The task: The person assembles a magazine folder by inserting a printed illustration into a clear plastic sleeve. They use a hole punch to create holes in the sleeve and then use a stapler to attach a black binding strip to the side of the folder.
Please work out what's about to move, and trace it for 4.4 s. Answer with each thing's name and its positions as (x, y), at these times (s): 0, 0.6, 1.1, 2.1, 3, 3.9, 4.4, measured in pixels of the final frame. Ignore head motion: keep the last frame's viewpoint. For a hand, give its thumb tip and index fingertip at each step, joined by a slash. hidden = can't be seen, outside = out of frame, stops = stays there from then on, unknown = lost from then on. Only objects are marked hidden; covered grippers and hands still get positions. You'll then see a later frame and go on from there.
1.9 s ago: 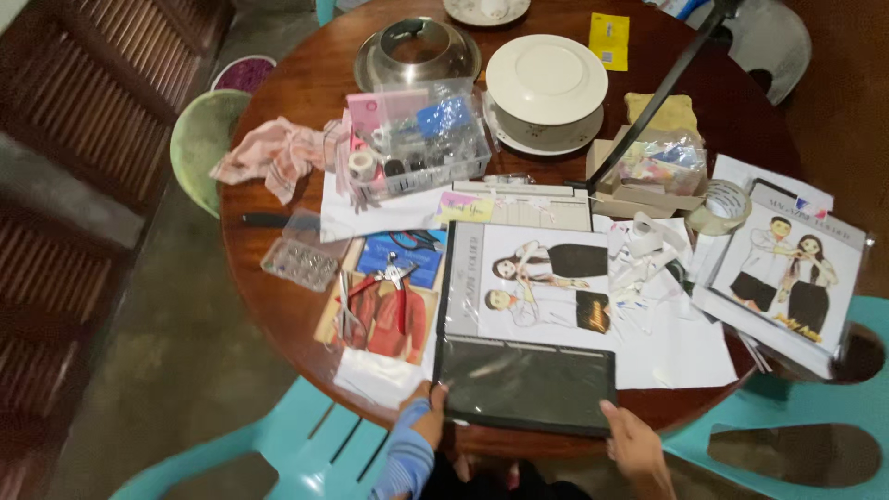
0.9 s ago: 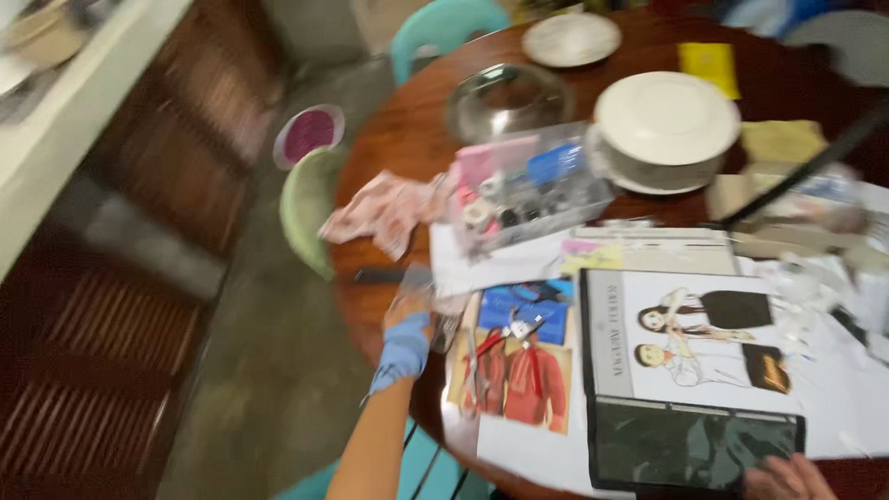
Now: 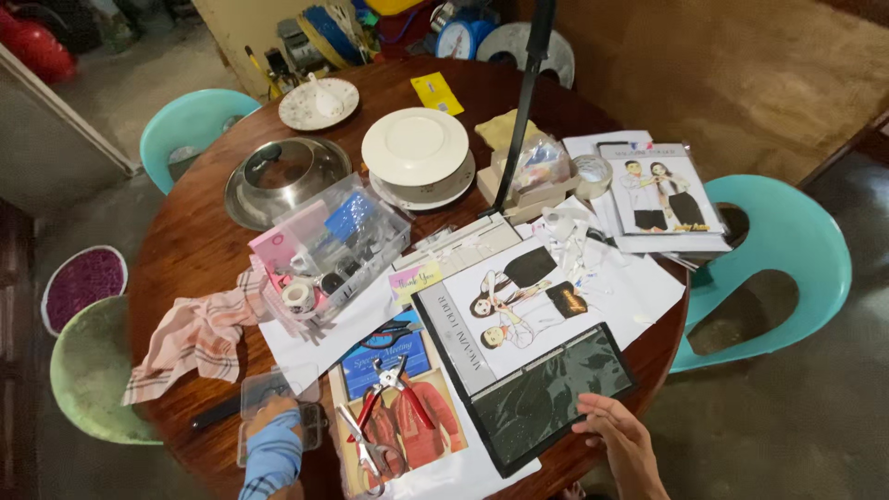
black-edged magazine folder with couple illustration: (520, 347) (520, 347) (520, 347) (520, 347) (539, 328) (536, 328) (532, 331)
red-handled punch pliers: (390, 387) (390, 387) (390, 387) (390, 387) (390, 387) (390, 387) (384, 370)
left hand: (294, 398)/(294, 400) (289, 402)/(288, 400) (276, 392)/(272, 391) (530, 487)/(527, 475) (516, 454)/(515, 445) (439, 400)/(390, 389) (409, 397)/(355, 373)
right hand: (597, 409)/(584, 400) (598, 416)/(583, 410) (587, 426)/(573, 422) (538, 466)/(530, 481) (534, 440)/(532, 452) (535, 444)/(545, 446) (531, 446)/(541, 444)

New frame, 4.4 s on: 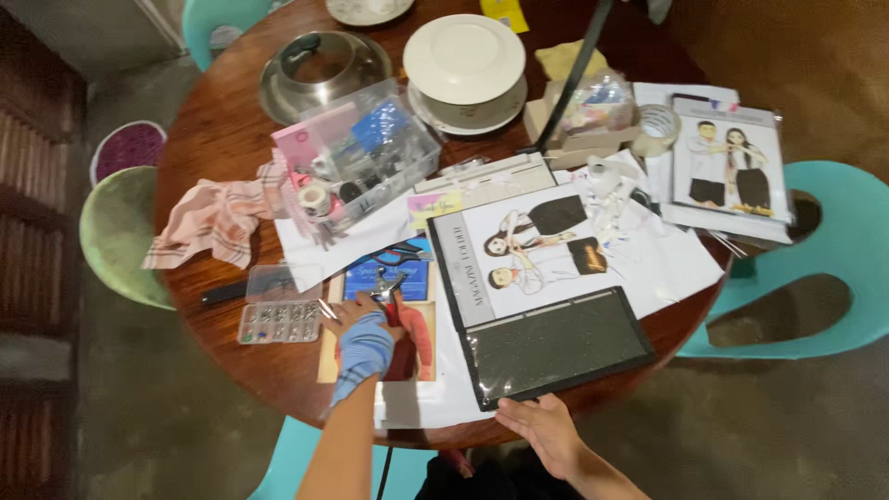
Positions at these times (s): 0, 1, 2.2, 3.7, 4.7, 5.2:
black-edged magazine folder with couple illustration: (539, 292) (535, 279) (530, 277) stops
red-handled punch pliers: (383, 297) (442, 424) (461, 419) (473, 431) (480, 424) (474, 419)
left hand: (402, 327)/(356, 294) (448, 461)/(446, 460) (474, 440)/(462, 448) (492, 441)/(497, 457) (497, 430)/(503, 453) (499, 426)/(499, 447)
right hand: (508, 400)/(520, 400) (499, 388)/(506, 390) (499, 385)/(504, 388) (504, 368)/(497, 380) stops

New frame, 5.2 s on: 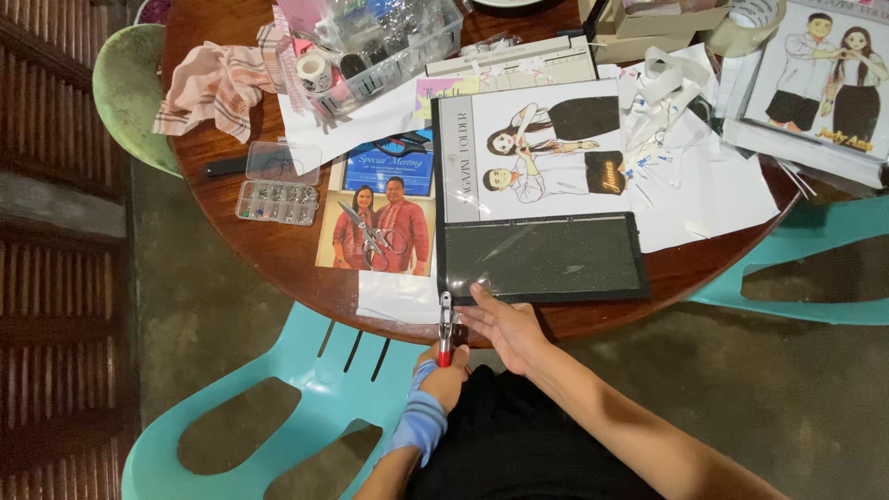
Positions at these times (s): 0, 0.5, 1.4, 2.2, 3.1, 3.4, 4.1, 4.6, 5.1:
black-edged magazine folder with couple illustration: (538, 199) (543, 199) (529, 206) (532, 172) (537, 164) (534, 165) (532, 165) stops
red-handled punch pliers: (447, 335) (447, 327) (400, 318) (408, 240) (420, 249) stops
left hand: (467, 345)/(464, 364) (454, 338)/(441, 338) (387, 344)/(387, 325) (395, 245)/(388, 234) (400, 256)/(397, 240) (413, 263)/(412, 250) (411, 257)/(407, 248) (422, 265)/(417, 268) (421, 263)/(418, 258)
right hand: (478, 288)/(472, 298) (486, 284)/(475, 291) (462, 292)/(453, 275) (456, 209)/(446, 204) (450, 204)/(453, 206) (450, 205)/(455, 210) (449, 201)/(450, 205) stops

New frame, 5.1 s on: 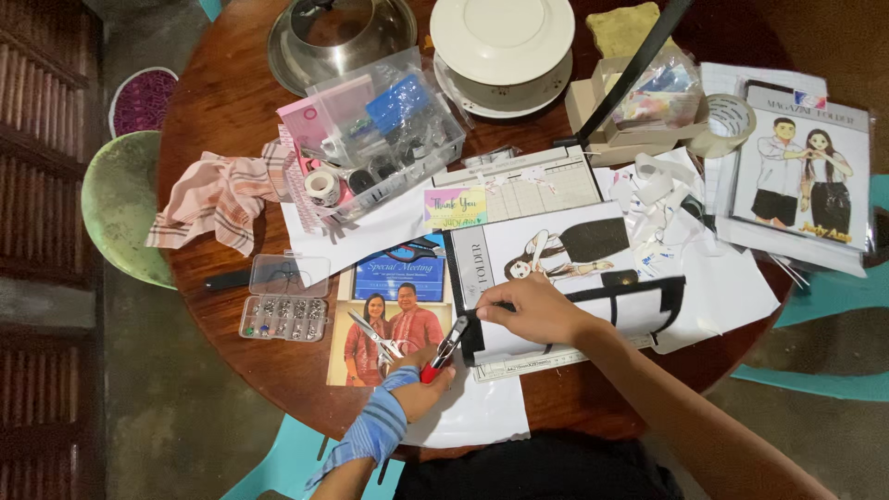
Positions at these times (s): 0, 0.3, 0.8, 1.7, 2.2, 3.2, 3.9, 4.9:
black-edged magazine folder with couple illustration: (556, 281) (558, 282) (559, 286) (559, 303) (544, 341) (530, 331) (528, 320) (513, 326)
red-handled punch pliers: (444, 350) (447, 349) (447, 352) (409, 324) (449, 344) (377, 315) (367, 313) (367, 313)
left hand: (452, 371)/(446, 362) (452, 370)/(446, 369) (448, 369)/(435, 357) (427, 353)/(428, 342) (457, 376)/(452, 356) (400, 325)/(364, 290) (284, 310)/(283, 306) (260, 304)/(260, 302)
right hand: (480, 315)/(482, 317) (480, 316)/(481, 316) (480, 320)/(485, 323) (490, 399)/(504, 379) (493, 462)/(496, 441) (570, 421)/(562, 418) (524, 451)/(527, 461) (505, 451)/(508, 458)

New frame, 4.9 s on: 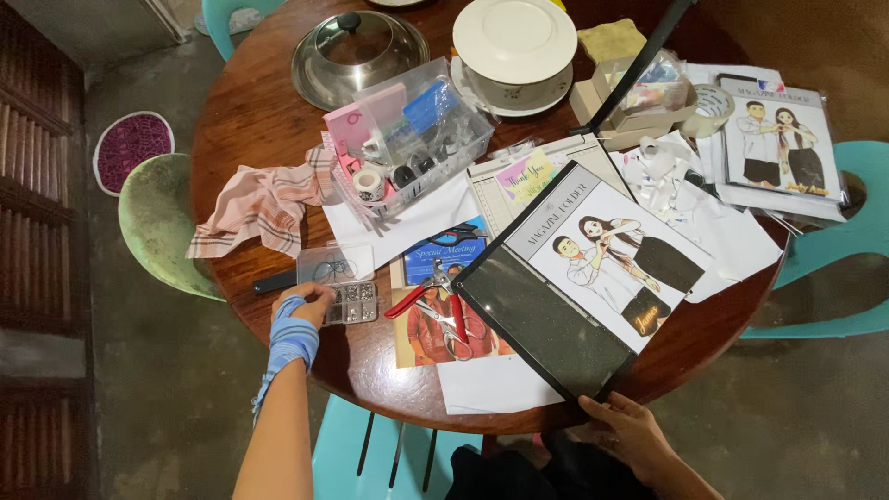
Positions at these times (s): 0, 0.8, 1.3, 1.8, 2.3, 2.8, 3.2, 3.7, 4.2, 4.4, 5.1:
left hand: (330, 293)/(328, 293) (546, 395)/(538, 352) (578, 402)/(586, 345) (572, 396)/(595, 345) (580, 396)/(571, 338) (487, 353)/(466, 329) (567, 401)/(558, 415) (574, 398)/(563, 409) (565, 392)/(561, 402) (473, 316)/(472, 318) (456, 305)/(431, 306)
right hand: (589, 397)/(587, 407) (599, 400)/(585, 394) (593, 395)/(577, 385) (591, 396)/(581, 388) (584, 390)/(581, 378) (590, 396)/(582, 377) (591, 399)/(588, 406) (594, 400)/(586, 404) (595, 402)/(587, 410) (610, 397)/(593, 393) (661, 394)/(636, 380)

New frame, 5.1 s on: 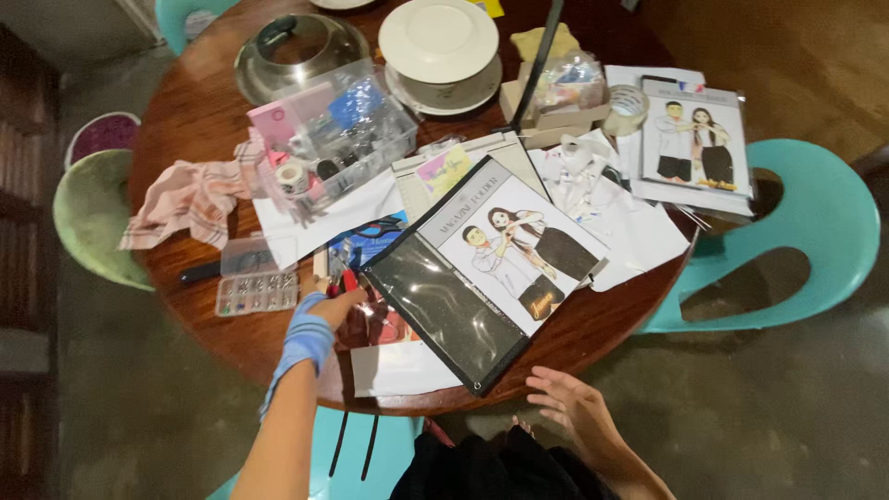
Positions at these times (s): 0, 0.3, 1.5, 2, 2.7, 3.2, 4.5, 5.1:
black-edged magazine folder with couple illustration: (483, 272) (483, 272) (483, 272) (503, 257) stops
red-handled punch pliers: (342, 278) (375, 335) (485, 428) (496, 413) (498, 411) (492, 411) (487, 415) (485, 414)
left hand: (367, 296)/(351, 298) (402, 385)/(360, 332) (492, 464)/(485, 465) (505, 447)/(503, 453) (500, 444)/(492, 450) (491, 439)/(480, 438) (496, 438)/(487, 449) (488, 429)/(480, 437)
right hand: (543, 379)/(533, 369) (486, 413)/(475, 367) (531, 379)/(520, 369) (510, 371)/(507, 375) (512, 372)/(508, 376) (512, 373)/(508, 379) (505, 373)/(499, 381) (506, 370)/(500, 377)

